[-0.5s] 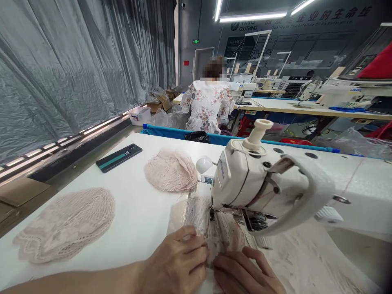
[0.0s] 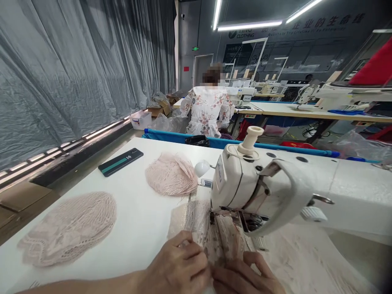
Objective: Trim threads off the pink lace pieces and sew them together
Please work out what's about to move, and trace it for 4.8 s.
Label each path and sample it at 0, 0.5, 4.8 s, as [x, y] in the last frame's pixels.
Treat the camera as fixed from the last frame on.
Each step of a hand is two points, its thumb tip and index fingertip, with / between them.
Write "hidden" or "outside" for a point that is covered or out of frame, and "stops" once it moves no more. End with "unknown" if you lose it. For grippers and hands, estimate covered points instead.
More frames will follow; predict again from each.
joined pink lace pieces: [207, 233] [206, 215] outside
left hand: [208, 261]/[205, 274] [214, 241]/[211, 240] unknown

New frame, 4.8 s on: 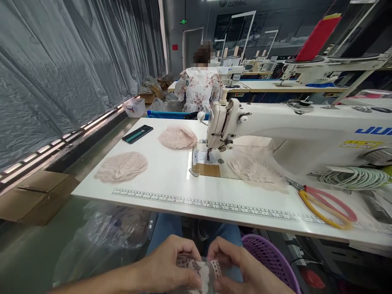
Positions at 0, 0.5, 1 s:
pink lace piece: [199, 274] [192, 269] [189, 266]
left hand: [204, 290]/[198, 273] [197, 282]/[195, 256] [196, 268]/[191, 263]
right hand: [221, 285]/[211, 273] [211, 273]/[204, 266] [208, 257]/[210, 263]

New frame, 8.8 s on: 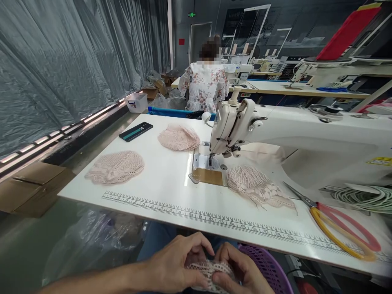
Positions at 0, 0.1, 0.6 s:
left hand: [209, 289]/[213, 260] outside/[213, 259] [205, 273]/[208, 254]

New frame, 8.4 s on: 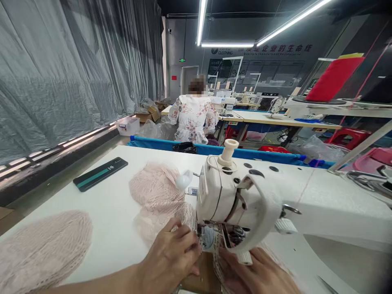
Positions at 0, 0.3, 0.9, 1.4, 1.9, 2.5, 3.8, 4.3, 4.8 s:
pink lace piece: [236, 265] [243, 258] [243, 254] stops
left hand: [211, 271]/[200, 250] [208, 274]/[200, 250] [205, 270]/[197, 249] [206, 267]/[197, 249] [207, 266]/[198, 248] [205, 267]/[200, 247] stops
right hand: [226, 265]/[221, 256] [218, 255]/[208, 248] [217, 263]/[205, 246] [216, 264]/[205, 241] [215, 261]/[205, 239] [215, 260]/[206, 240] [216, 262]/[204, 242] stops

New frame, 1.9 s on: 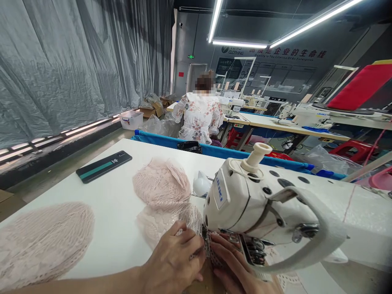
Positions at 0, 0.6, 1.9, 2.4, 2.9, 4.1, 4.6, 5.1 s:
right hand: [220, 269]/[210, 245] [220, 268]/[211, 246] [221, 270]/[209, 247] [221, 271]/[209, 249] [220, 270]/[209, 248] [221, 269]/[207, 249] [220, 267]/[206, 247] [220, 267]/[215, 263]

